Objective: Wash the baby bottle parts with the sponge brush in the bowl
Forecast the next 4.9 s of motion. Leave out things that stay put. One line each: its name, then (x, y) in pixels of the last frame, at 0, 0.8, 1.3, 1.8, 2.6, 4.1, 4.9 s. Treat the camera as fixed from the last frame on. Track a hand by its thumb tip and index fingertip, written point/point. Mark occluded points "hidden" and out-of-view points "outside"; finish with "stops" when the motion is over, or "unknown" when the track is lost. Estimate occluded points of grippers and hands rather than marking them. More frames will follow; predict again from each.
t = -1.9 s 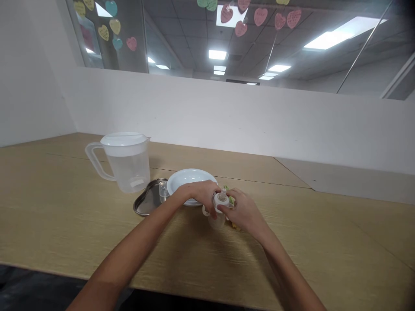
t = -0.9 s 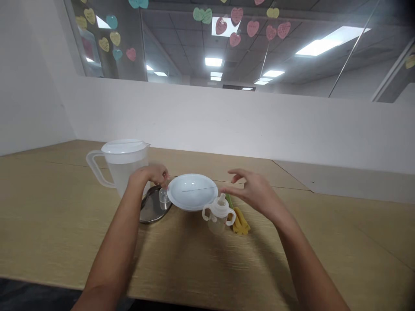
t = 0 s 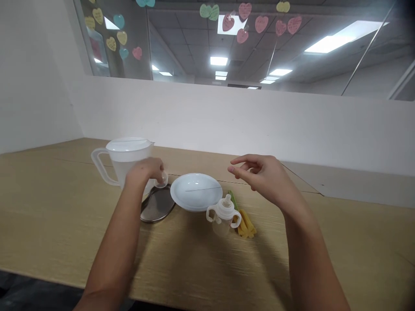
clear bottle cap: (161, 180) (230, 184) (229, 196) (229, 196) (230, 196) stops
left hand: (163, 184)/(165, 173) (227, 192)/(236, 161) (225, 205)/(240, 176) (224, 207)/(236, 191) (225, 208)/(237, 195) (219, 218)/(223, 199) (224, 221)/(225, 206)
right hand: (230, 168)/(230, 168) (237, 189)/(228, 179) (238, 202)/(226, 191) (241, 202)/(227, 195) (242, 203)/(228, 199) (230, 210)/(223, 191) (230, 208)/(225, 199)

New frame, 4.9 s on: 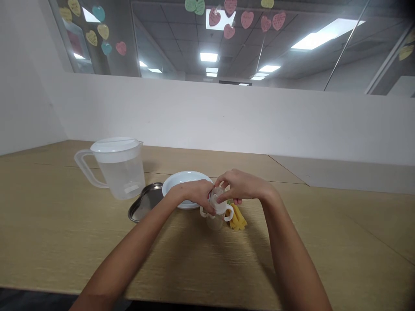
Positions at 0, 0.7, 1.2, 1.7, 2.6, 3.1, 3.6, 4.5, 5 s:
baby bottle with white handles: (216, 217) (217, 217) (216, 218) (216, 219) (210, 222) stops
left hand: (215, 217)/(216, 202) (214, 216)/(218, 203) (215, 218)/(217, 206) (213, 218)/(216, 206) (207, 222)/(205, 208) (200, 221)/(206, 201) (196, 218)/(204, 199) unknown
right hand: (219, 203)/(215, 195) (219, 203)/(217, 196) (220, 202)/(216, 196) (227, 198)/(217, 185) unknown

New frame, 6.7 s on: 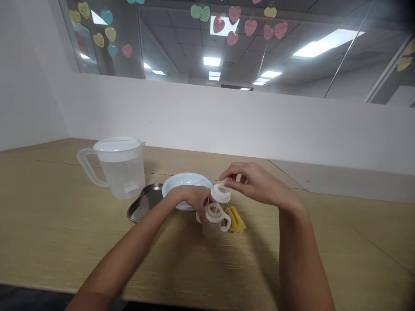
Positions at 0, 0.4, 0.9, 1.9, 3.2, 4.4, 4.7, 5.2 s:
white collar ring with nipple: (221, 193) (233, 164) (215, 159) (222, 160) (202, 158) (208, 159) (210, 157) (210, 156)
weighted bottle straw: hidden (223, 187) (202, 176) (186, 194) (191, 194) stops
right hand: (227, 183)/(220, 185) (241, 154)/(237, 152) (224, 151)/(223, 151) (229, 153)/(228, 153) (209, 161)/(209, 157) (212, 163)/(208, 154) (215, 161)/(211, 152) (211, 159)/(212, 149)

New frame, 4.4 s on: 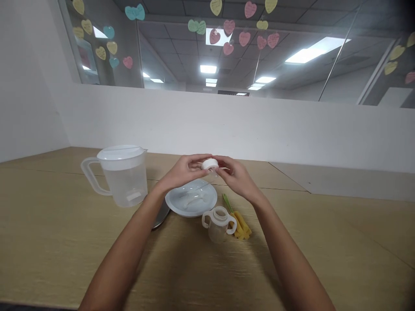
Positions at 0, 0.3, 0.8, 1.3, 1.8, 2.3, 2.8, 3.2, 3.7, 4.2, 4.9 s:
left hand: (212, 173)/(214, 156) (214, 171)/(215, 154) (213, 166)/(215, 151) stops

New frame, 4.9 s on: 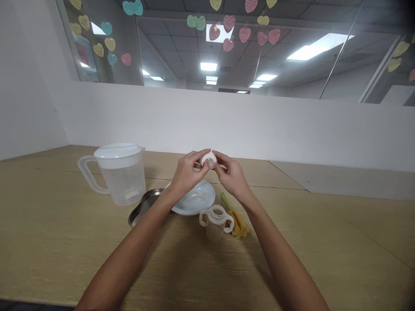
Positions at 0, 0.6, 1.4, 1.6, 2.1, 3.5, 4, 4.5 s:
white collar ring with nipple: (209, 161) (210, 165) (209, 167) (210, 166) (204, 170) (183, 194) (183, 198) (180, 195)
left hand: (209, 163)/(212, 152) (208, 165)/(216, 156) (207, 173)/(220, 160) (213, 175)/(221, 161) (204, 177)/(207, 173) (181, 200)/(181, 192) (180, 207)/(182, 195) (121, 148)/(115, 145)
right hand: (211, 162)/(208, 152) (208, 168)/(204, 157) (209, 168)/(205, 157) (210, 166)/(205, 158) (207, 168)/(207, 161) (224, 198)/(227, 199) (227, 204)/(229, 203) unknown

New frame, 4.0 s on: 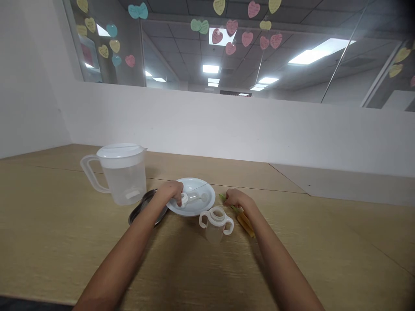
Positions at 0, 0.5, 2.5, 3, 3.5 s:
yellow sponge brush with green handle: (242, 219) hidden (233, 219) stops
clear pitcher with white lid: (124, 175) (124, 175) (138, 154) (158, 159) (185, 165)
left hand: (180, 208)/(182, 196) (124, 148)/(118, 145) (134, 137)/(117, 118) (185, 160)/(184, 137) (191, 160)/(188, 126)

